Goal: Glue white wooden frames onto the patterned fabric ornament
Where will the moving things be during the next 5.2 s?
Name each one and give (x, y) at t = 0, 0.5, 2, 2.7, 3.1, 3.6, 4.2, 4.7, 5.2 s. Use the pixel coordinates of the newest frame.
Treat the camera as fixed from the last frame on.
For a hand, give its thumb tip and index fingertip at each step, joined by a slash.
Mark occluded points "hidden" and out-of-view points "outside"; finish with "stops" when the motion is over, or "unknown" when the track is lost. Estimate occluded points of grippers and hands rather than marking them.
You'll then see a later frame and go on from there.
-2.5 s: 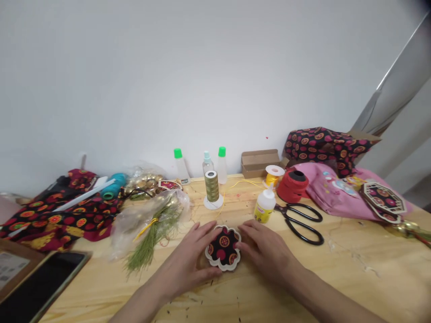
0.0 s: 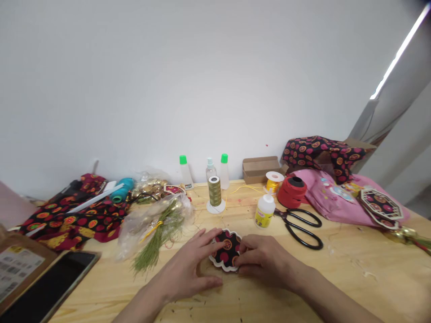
white glue bottle with yellow label: (265, 210) (265, 210) (251, 228) (311, 225) (266, 215) (269, 227) stops
white scalloped wooden frame piece: (228, 268) (227, 271) (253, 289) stops
left hand: (218, 281)/(229, 241) (219, 282)/(231, 248) (251, 235)/(244, 235) (254, 260)/(255, 248) (207, 225)/(210, 224) (216, 239)/(225, 227) (216, 237)/(226, 229) (216, 239)/(227, 229) (228, 270)/(231, 230)
right hand: (240, 268)/(233, 269) (240, 266)/(234, 271) (242, 253)/(235, 209) (308, 218)/(294, 212) (250, 226)/(258, 218) (250, 235)/(258, 218) (243, 247)/(249, 239) (247, 237)/(254, 229) (245, 239)/(250, 233)

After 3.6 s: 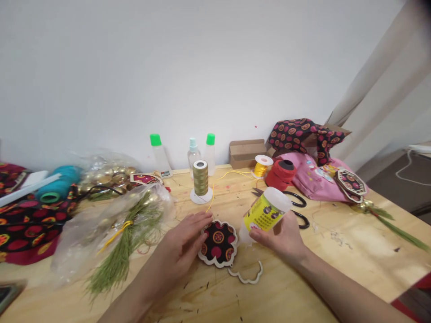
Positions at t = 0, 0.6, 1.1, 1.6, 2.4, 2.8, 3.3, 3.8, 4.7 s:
left hand: (204, 236)/(214, 219) (204, 234)/(216, 222) (205, 236)/(216, 222) (220, 268)/(221, 222) stops
right hand: (248, 228)/(253, 207) (241, 242)/(245, 232) (244, 231)/(250, 220) (242, 233)/(246, 225) (240, 238)/(248, 232) (239, 237)/(246, 229) (243, 233)/(248, 224) (242, 233)/(246, 229) (242, 235)/(247, 225)

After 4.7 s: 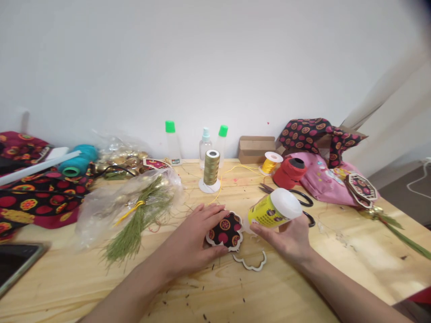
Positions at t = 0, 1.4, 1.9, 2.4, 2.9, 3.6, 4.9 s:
white glue bottle with yellow label: (273, 211) (272, 212) (272, 210) (271, 211) (271, 217) (266, 224) (264, 224)
right hand: (251, 223)/(256, 214) (251, 228)/(258, 220) (251, 224)/(256, 215) (252, 228)/(254, 220) (251, 237)/(254, 227) (249, 248)/(251, 228) (248, 248)/(246, 224)

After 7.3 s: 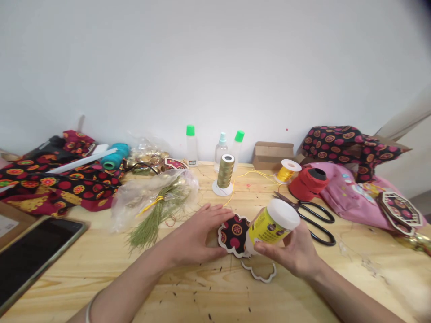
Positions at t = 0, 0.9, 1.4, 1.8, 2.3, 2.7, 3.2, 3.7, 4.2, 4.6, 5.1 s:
white glue bottle with yellow label: (271, 225) (260, 232) (262, 232) (261, 236) (266, 233) (267, 259) (271, 258) (268, 234) (264, 231) (271, 220) (312, 231)
left hand: (231, 255)/(241, 216) (230, 252)/(242, 217) (222, 241)/(238, 216) (224, 242)/(239, 219) (230, 250)/(244, 227) (231, 249)/(244, 226) (232, 250)/(246, 228) (229, 250)/(243, 222) unknown
right hand: (254, 245)/(254, 234) (243, 252)/(244, 228) (243, 255)/(246, 230) (242, 263)/(247, 226) (246, 258)/(251, 225) (248, 282)/(246, 240) (250, 278)/(250, 240) (248, 255)/(257, 224) (244, 251)/(252, 222) (256, 233)/(256, 220) (314, 209)/(297, 207)

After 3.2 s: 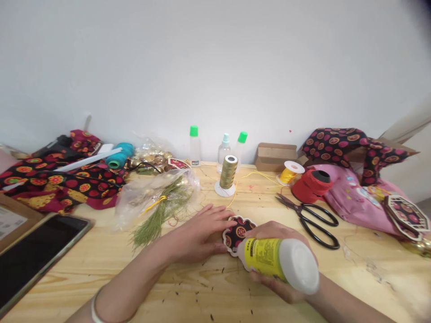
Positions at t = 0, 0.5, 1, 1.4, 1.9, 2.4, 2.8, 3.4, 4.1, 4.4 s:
white glue bottle with yellow label: (275, 259) (271, 235) (268, 233) (275, 222) (313, 232) (311, 229) (265, 208) (278, 185) (272, 183) (272, 183)
white scalloped wooden frame piece: (263, 280) (263, 280) (263, 280) (263, 280) (263, 280) (263, 280) (263, 280) (263, 280) (259, 280) (254, 259)
right hand: (253, 279)/(254, 240) (251, 256)/(260, 225) (248, 252)/(255, 223) (260, 234)/(259, 221) (319, 211)/(301, 209) (305, 217)/(310, 234) (288, 216)/(283, 196) (271, 194)/(271, 184) (271, 283)/(272, 290) (274, 259)/(274, 266)

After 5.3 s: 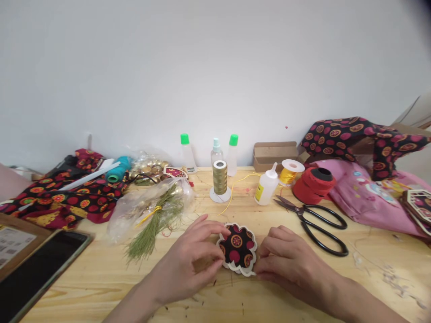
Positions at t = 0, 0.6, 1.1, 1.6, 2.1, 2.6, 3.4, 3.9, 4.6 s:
left hand: (219, 259)/(226, 264) (219, 249)/(231, 228) (220, 251)/(232, 230) (220, 253)/(232, 230) (220, 255)/(232, 230) (223, 275)/(231, 231) (245, 271)/(244, 222) (244, 271)/(246, 220) (240, 268)/(250, 262)
right hand: (257, 269)/(257, 274) (252, 270)/(253, 276) (252, 267)/(254, 276) (252, 267)/(249, 273) (253, 264)/(249, 274) (251, 265)/(247, 274) (254, 273)/(244, 236) (254, 268)/(245, 238) (256, 250)/(249, 249)

